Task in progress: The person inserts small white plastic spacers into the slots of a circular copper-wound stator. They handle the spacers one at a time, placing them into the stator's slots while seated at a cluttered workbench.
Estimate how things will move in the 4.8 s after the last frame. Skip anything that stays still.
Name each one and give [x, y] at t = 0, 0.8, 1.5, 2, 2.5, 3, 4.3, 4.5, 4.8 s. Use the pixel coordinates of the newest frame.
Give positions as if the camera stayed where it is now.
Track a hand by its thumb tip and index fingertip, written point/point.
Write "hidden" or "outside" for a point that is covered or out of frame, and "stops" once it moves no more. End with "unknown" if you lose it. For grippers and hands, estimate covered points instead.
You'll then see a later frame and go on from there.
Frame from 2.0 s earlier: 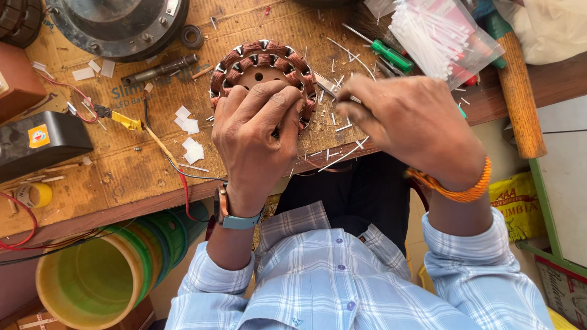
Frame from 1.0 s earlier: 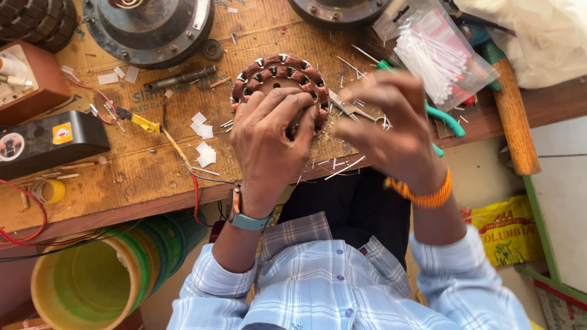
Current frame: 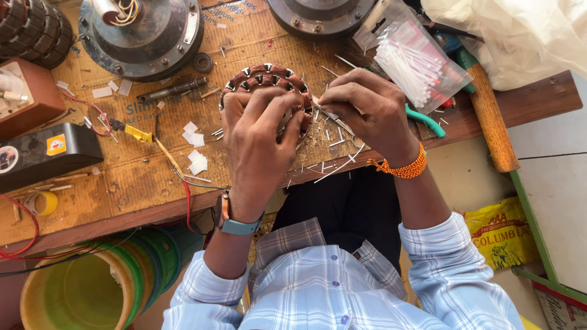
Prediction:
left hand: [301, 114]/[296, 101] [308, 111]/[304, 109] [305, 113]/[303, 106] [296, 119]/[300, 107] [293, 115]/[295, 103] [302, 115]/[300, 105] [301, 117]/[301, 108] stops
right hand: [322, 105]/[325, 95] [329, 129]/[334, 98] [321, 153]/[314, 128] [313, 146]/[298, 115] [317, 147]/[296, 107] [320, 137]/[302, 107] [314, 120]/[315, 100] [318, 120]/[319, 113] [338, 114]/[340, 112]

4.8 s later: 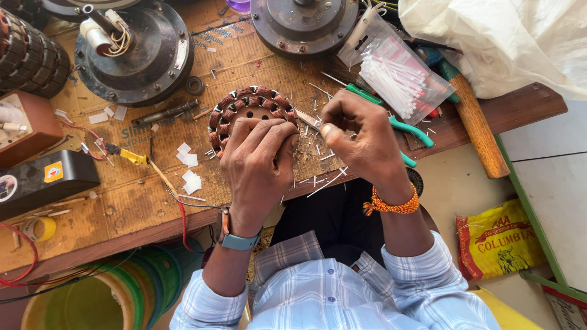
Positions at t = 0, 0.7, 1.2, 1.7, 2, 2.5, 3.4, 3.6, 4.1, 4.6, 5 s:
short white sleeve piece: hidden hidden [254, 145] [272, 145] [267, 139] [258, 129] [249, 139] [249, 141] [249, 144] hidden hidden
left hand: [293, 135]/[293, 127] [285, 124]/[283, 119] [210, 118]/[204, 110] [236, 140]/[229, 134] [256, 149]/[260, 136] [247, 136]/[241, 105] [265, 144]/[263, 134] [265, 145]/[263, 136] [263, 149]/[263, 140] stops
right hand: [327, 129]/[329, 126] [321, 110]/[306, 104] [301, 108]/[293, 99] [315, 111]/[316, 112] [310, 121]/[309, 119] [297, 135]/[303, 134] [299, 150]/[301, 150] [294, 155]/[295, 154] [288, 158]/[286, 153] [285, 158]/[283, 153] [287, 160]/[280, 156]

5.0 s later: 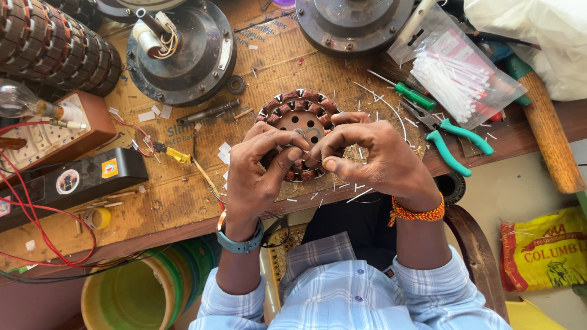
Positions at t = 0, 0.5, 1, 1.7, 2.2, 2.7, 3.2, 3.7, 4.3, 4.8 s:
left hand: [301, 151]/[303, 143] [302, 148]/[305, 143] [301, 154]/[299, 142] [298, 143]/[295, 135] [296, 141]/[294, 131] [301, 142]/[301, 134] [306, 154]/[307, 145] [296, 161]/[279, 133] [293, 143]/[287, 138] [321, 140]/[314, 121]
right hand: [327, 163]/[320, 158] [331, 161]/[325, 158] [318, 150]/[317, 141] [316, 140]/[318, 130] [314, 140]/[316, 129] [314, 143]/[317, 129] [322, 152]/[323, 137] [323, 150]/[329, 141] [330, 151]/[339, 137] [344, 139]/[356, 119]

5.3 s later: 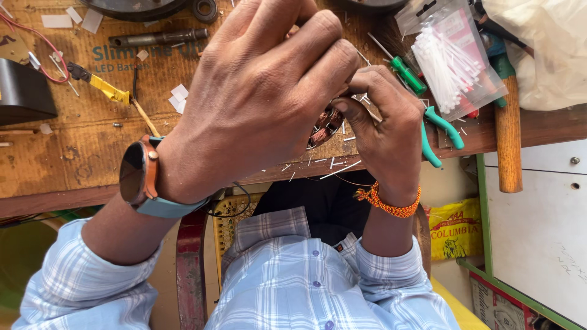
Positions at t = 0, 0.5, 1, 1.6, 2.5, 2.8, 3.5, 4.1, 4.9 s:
short white sleeve piece: [316, 106] [329, 104] stops
short white sleeve piece: hidden hidden hidden hidden [240, 107] [257, 109] [260, 111] [261, 111] [264, 120]
thin copper lead wire: [350, 182] [358, 180] [367, 181] [329, 180] hidden hidden hidden hidden hidden
left hand: [315, 91]/[319, 65] [237, 45]/[231, 34] [219, 92]/[217, 90] [129, 37]/[131, 33] [252, 116]/[249, 106] [257, 113]/[257, 103] [261, 115]/[261, 104] [263, 116]/[263, 105] [266, 122]/[268, 117]
right hand: [327, 97]/[346, 89] [410, 99]/[389, 83] [444, 156]/[416, 155] [365, 150]/[345, 135] [295, 127]/[306, 116] [290, 126]/[297, 119] [290, 130]/[299, 121] [293, 129]/[298, 119] [306, 139]/[319, 124]

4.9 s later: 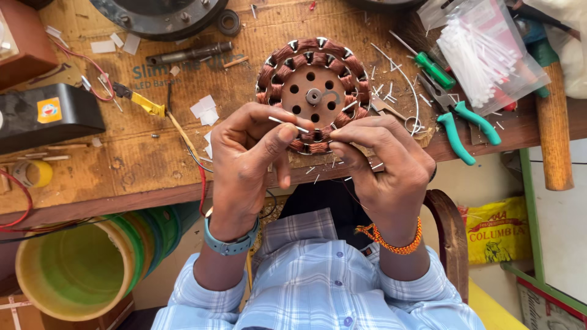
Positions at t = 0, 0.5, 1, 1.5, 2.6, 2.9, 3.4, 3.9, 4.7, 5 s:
long white sleeving tube: [416, 103] [416, 103] [416, 103] [416, 103] [416, 103] [416, 103] [416, 103] [416, 103] [416, 103] [404, 110]
short white sleeve piece: [288, 125] [297, 129] [299, 133] [313, 143] [330, 134] hidden hidden hidden [335, 127] [335, 127]
thin copper lead wire: hidden hidden [376, 191] [376, 190] [382, 191] [384, 191] [373, 186] [374, 187] [375, 184] [369, 177]
left hand: [290, 127]/[292, 122] [300, 132]/[299, 125] [304, 138]/[301, 128] [324, 143]/[322, 130] [325, 119]/[318, 108] [369, 122]/[362, 107] [379, 110]/[368, 105] [359, 110]/[382, 85] [297, 152]/[317, 136] [299, 154]/[308, 126]
right hand: [330, 141]/[342, 126] [316, 135]/[335, 103] [326, 141]/[336, 128] [323, 134]/[332, 123] [328, 136]/[336, 124] [350, 120]/[367, 109] [355, 121]/[363, 109] [374, 119]/[379, 116] [387, 154]/[387, 150] [358, 177]/[361, 156]

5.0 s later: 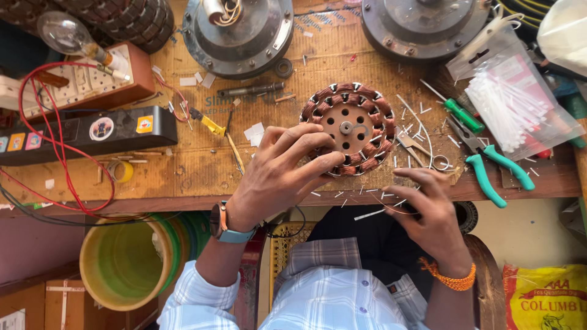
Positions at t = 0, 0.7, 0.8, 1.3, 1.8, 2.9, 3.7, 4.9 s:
long white sleeving tube: [429, 147] [442, 108] [454, 113] stops
left hand: [330, 180]/[341, 155] [347, 177]/[354, 179] [348, 178]/[357, 182] [326, 164]/[321, 158] [295, 148]/[295, 151] [284, 139]/[287, 127] [317, 158]/[311, 142] [254, 120]/[246, 96]
right hand: [387, 211]/[390, 190] [505, 103]/[518, 105] [508, 125]/[515, 126] [496, 224]/[479, 215] [316, 157]/[318, 144] [327, 157]/[329, 150] [323, 150]/[327, 143] [333, 156]/[340, 145]

